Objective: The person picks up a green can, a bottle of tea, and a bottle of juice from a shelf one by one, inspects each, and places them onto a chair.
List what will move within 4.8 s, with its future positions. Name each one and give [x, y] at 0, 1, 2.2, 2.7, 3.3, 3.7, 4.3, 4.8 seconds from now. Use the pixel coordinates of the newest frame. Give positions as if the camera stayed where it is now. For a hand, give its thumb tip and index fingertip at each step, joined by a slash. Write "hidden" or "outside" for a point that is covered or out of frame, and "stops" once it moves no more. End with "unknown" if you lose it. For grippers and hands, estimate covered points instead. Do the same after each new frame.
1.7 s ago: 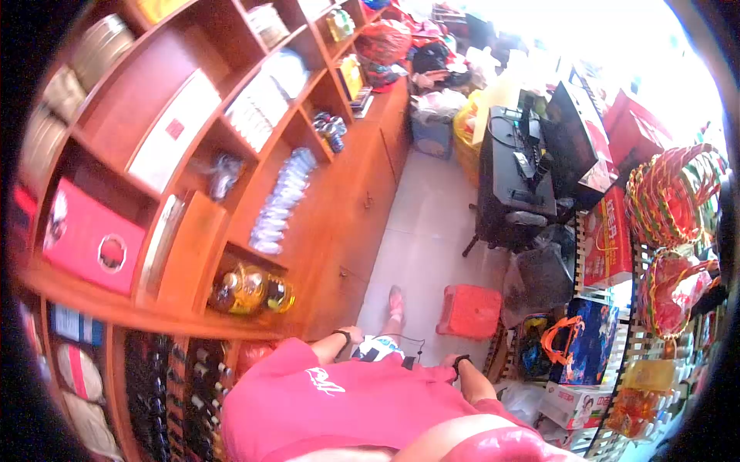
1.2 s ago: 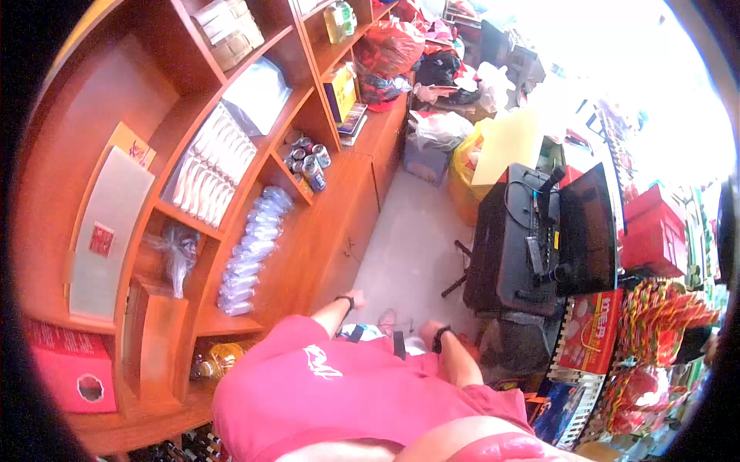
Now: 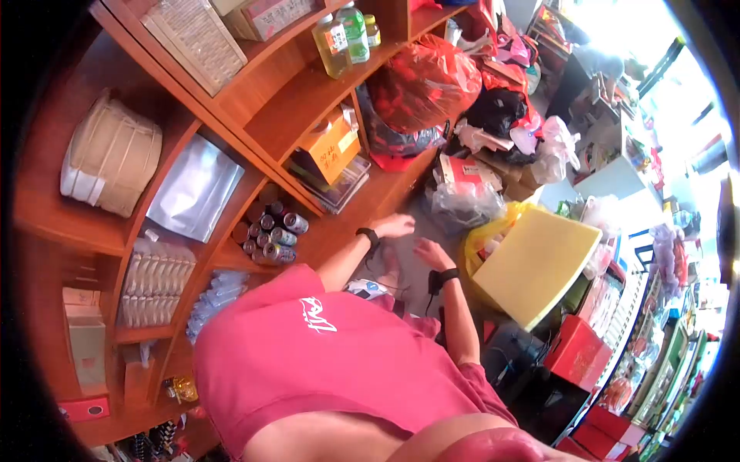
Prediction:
yellow tea bottle with white cap: [332, 47] [330, 47] [265, 211] outside outside outside outside outside
left hand: [413, 229]/[413, 223] [338, 51]/[319, 47] [297, 211]/[253, 208] [299, 461]/outside outside outside outside outside
right hand: [415, 250]/[417, 241] [350, 57]/[347, 37] [284, 215]/[256, 204] outside outside outside outside outside

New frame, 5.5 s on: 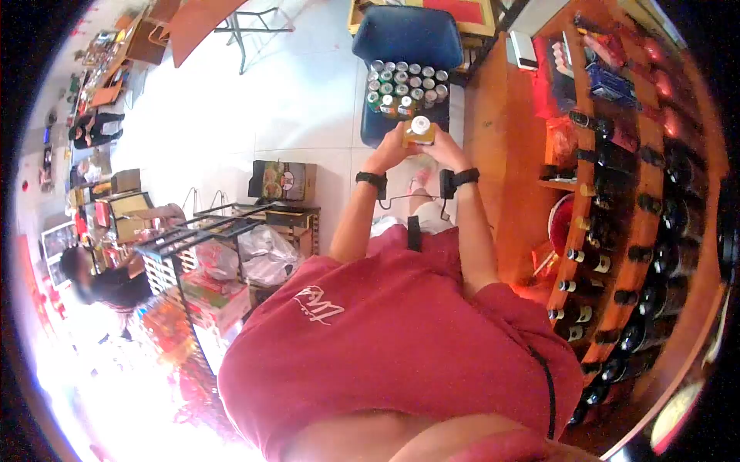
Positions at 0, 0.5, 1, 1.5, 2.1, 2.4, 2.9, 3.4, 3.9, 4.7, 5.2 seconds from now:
yellow tea bottle with white cap: [420, 133] [434, 127] [426, 111] [426, 111] [426, 114] [424, 112] [424, 112] [424, 112] [424, 112] hidden hidden
left hand: [422, 149]/[413, 123] [431, 136]/[423, 122] [425, 116]/[419, 116] [428, 112]/[424, 112] [427, 121]/[426, 121] [424, 125]/[426, 125] [369, 130]/[369, 134] [395, 120]/[395, 118] [390, 184]/[394, 181] [418, 295]/[422, 286] [434, 346]/[431, 340]
right hand: [411, 145]/[421, 127] [429, 133]/[434, 123] [425, 109]/[429, 100] [425, 108]/[429, 99] [427, 107]/[432, 99] [432, 121]/[437, 116] [488, 169]/[489, 168] [423, 276]/[423, 276] [391, 288]/[389, 280] [328, 279]/[325, 277] [357, 338]/[353, 334]

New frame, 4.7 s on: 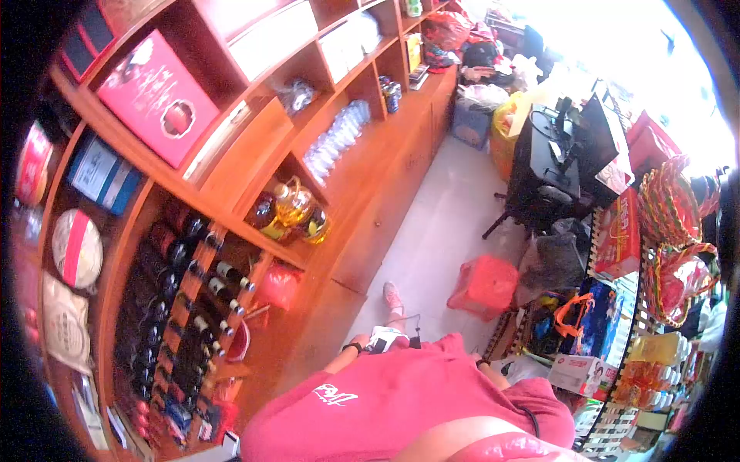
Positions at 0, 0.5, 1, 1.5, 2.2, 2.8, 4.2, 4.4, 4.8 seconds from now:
green-label juice bottle with white cap: [414, 7] [414, 7] [414, 7] [414, 7] [414, 7] [414, 7] [415, 7] [422, 8] [426, 18]
left hand: [372, 338]/[368, 340] [376, 271]/[378, 279] [373, 252]/[371, 260] [418, 184]/[415, 188] [439, 131]/[436, 136] [448, 72]/[448, 75] [427, 7]/[414, 1] [432, 5]/[422, 1] [443, 10]/[431, 7]
right hand: [462, 364]/[466, 363] [457, 300]/[461, 302] [459, 252]/[461, 255] [489, 200]/[489, 205] [491, 173]/[494, 176] [472, 60]/[471, 60] [423, 5]/outside [429, 6]/[421, 1] [439, 18]/[424, 12]

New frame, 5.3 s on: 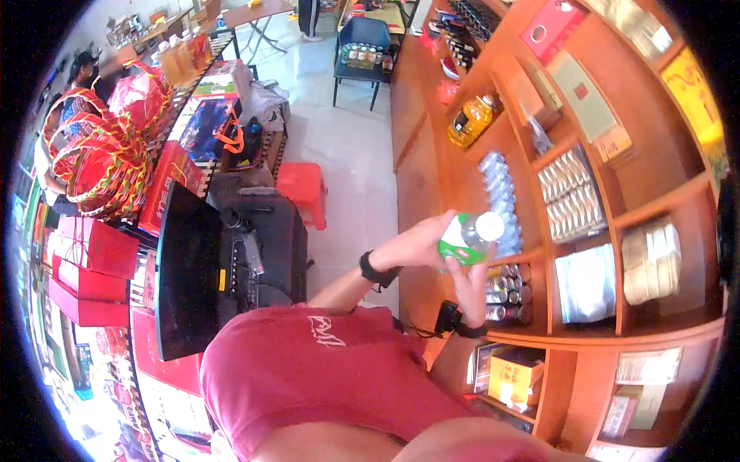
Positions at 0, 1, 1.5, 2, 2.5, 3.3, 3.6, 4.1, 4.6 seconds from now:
green-label juice bottle with white cap: [468, 238] [376, 63] [391, 31] [383, 19] [375, 11] [359, 14] [352, 19] [349, 42] [347, 57]
left hand: [457, 268]/[466, 224] [385, 68]/[375, 53] [395, 33]/[392, 22] [384, 18]/[379, 11] [379, 10]/[372, 5] [360, 11]/[355, 9] [349, 16]/[347, 13] [347, 40]/[345, 37] [345, 55]/[342, 54]
right hand: [448, 258]/[482, 232] [377, 65]/[386, 48] [388, 31]/[399, 20] [379, 18]/[385, 9] [374, 10]/[377, 5] [356, 13]/[360, 11] [348, 19]/[353, 18] [346, 40]/[350, 38] [344, 55]/[350, 52]

